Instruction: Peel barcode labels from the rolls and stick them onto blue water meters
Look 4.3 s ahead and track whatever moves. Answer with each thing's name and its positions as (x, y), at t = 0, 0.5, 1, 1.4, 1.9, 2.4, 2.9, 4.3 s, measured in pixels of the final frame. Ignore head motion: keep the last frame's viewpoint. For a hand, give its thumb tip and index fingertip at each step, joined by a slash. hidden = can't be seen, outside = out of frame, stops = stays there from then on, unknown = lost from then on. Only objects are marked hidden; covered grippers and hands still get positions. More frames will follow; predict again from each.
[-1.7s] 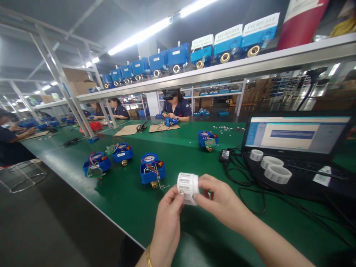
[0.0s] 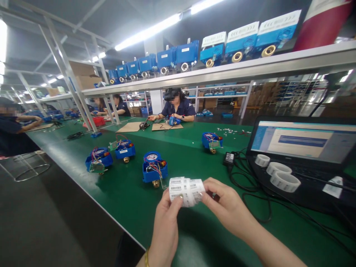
left hand: (182, 195)/(181, 184) (179, 194)/(177, 181) (180, 194)/(181, 187) (179, 192)/(177, 181) (190, 200)/(186, 187) (187, 198)/(185, 189) (189, 197)/(185, 188) (186, 194)/(182, 184)
right hand: (201, 193)/(202, 203) (201, 192)/(199, 201) (201, 193)/(202, 204) (200, 198)/(192, 203) (201, 191)/(197, 185) (203, 191)/(198, 188) (204, 192)/(199, 187) (209, 183)/(208, 185)

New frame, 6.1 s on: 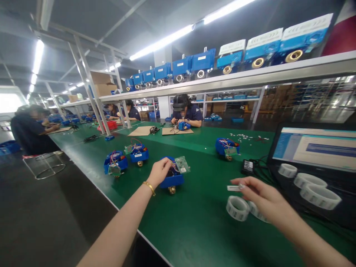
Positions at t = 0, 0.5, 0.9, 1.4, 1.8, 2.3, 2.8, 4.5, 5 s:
blue water meter with open housing: (172, 174) (177, 175) (176, 175) (176, 174) (175, 175) (175, 174) (174, 175) hidden (115, 174)
blue water meter with open housing: (116, 163) (116, 163) (116, 163) (116, 163) (116, 163) (116, 163) (116, 163) hidden (94, 167)
white barcode label: (234, 188) (176, 179) (175, 178) (175, 177) (174, 177) (176, 178) (175, 179) hidden (116, 181)
right hand: (238, 185)/(238, 188) (181, 179)/(180, 179) (180, 177)/(179, 177) (181, 176)/(180, 177) (180, 177)/(179, 177) (181, 179)/(184, 173) (183, 174)/(185, 170) unknown

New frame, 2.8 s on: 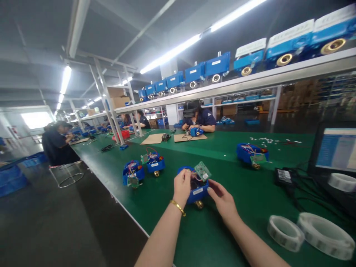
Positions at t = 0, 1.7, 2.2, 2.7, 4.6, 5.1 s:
blue water meter with open housing: (196, 188) hidden (133, 185) hidden (130, 168) (130, 168)
blue water meter with open housing: (133, 174) hidden (111, 177) (111, 172) stops
blue water meter with open housing: (251, 154) (251, 154) hidden hidden (250, 155) (229, 170)
white barcode label: (197, 191) hidden (133, 193) hidden (125, 174) (125, 174)

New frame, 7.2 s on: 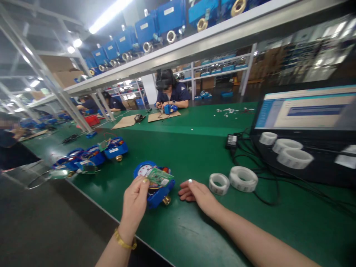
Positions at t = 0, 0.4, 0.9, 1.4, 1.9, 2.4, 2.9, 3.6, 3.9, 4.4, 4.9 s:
blue water meter with open housing: (154, 184) (147, 178) (148, 178) (149, 179) (154, 178) stops
small barcode label roll: (219, 183) (219, 183) (219, 183) (219, 183) (219, 183) (219, 183) (218, 177) (216, 169) (215, 169) stops
large barcode label roll: (243, 179) (243, 179) (243, 179) (242, 176) (241, 174) (240, 173) (239, 173) (226, 167) stops
left hand: (146, 180)/(150, 190) (144, 196)/(155, 184) (148, 197)/(159, 182) (150, 196)/(159, 182) (172, 199)/(179, 183) (220, 200)/(230, 188) (217, 182)/(223, 174) (224, 177)/(224, 167) (221, 178)/(222, 169) stops
right hand: (187, 179)/(180, 188) (182, 173)/(180, 185) (183, 181)/(179, 189) (234, 181)/(220, 177) (247, 163)/(234, 161) (263, 170)/(247, 167) (261, 177)/(247, 174) (311, 144)/(297, 142) (320, 154)/(304, 149) (318, 162)/(307, 161) (311, 149)/(303, 150)

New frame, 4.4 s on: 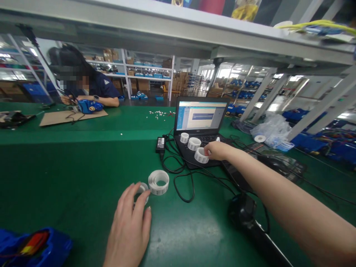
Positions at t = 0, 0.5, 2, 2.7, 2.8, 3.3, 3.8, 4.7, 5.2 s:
small barcode label roll: (141, 194) (142, 191) hidden hidden hidden hidden (127, 222) stops
barcode label roll: (194, 143) (194, 143) (131, 216) (130, 219) (130, 219) (128, 221) (127, 230) (131, 221) (129, 219)
left hand: (148, 207)/(149, 192) (150, 206)/(151, 190) outside/(114, 240) outside/(113, 244) outside/(114, 243) outside/(114, 237) outside/(117, 258) outside/(114, 240) outside/(108, 247)
right hand: (211, 157)/(207, 157) (207, 147)/(204, 149) (133, 264)/(137, 248) outside/(136, 254) outside/(137, 255) (136, 260)/(137, 257) (142, 260)/(136, 264) outside/(148, 258) (139, 253)/(148, 244)

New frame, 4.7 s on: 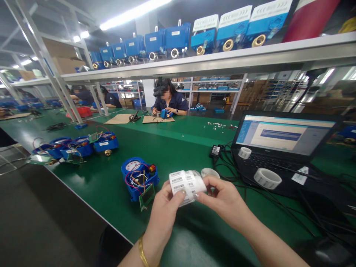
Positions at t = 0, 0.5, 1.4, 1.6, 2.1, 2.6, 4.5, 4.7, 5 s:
barcode label roll: (187, 185) (185, 183) (184, 183) (184, 189) (182, 189) (181, 187) (276, 175) stops
white barcode label: hidden hidden hidden hidden hidden hidden hidden (226, 148) (177, 184)
left hand: (184, 190)/(185, 179) (180, 187)/(182, 179) (180, 187)/(181, 177) (184, 187)/(186, 182) (184, 188)/(187, 184) (182, 188)/(188, 187) (128, 207)/(143, 194) (135, 188)/(147, 182) (134, 171)/(140, 175)
right hand: (197, 193)/(202, 196) (199, 188)/(202, 192) (199, 186)/(199, 190) (198, 188)/(197, 192) (201, 187)/(195, 183) (201, 187)/(196, 186) unknown

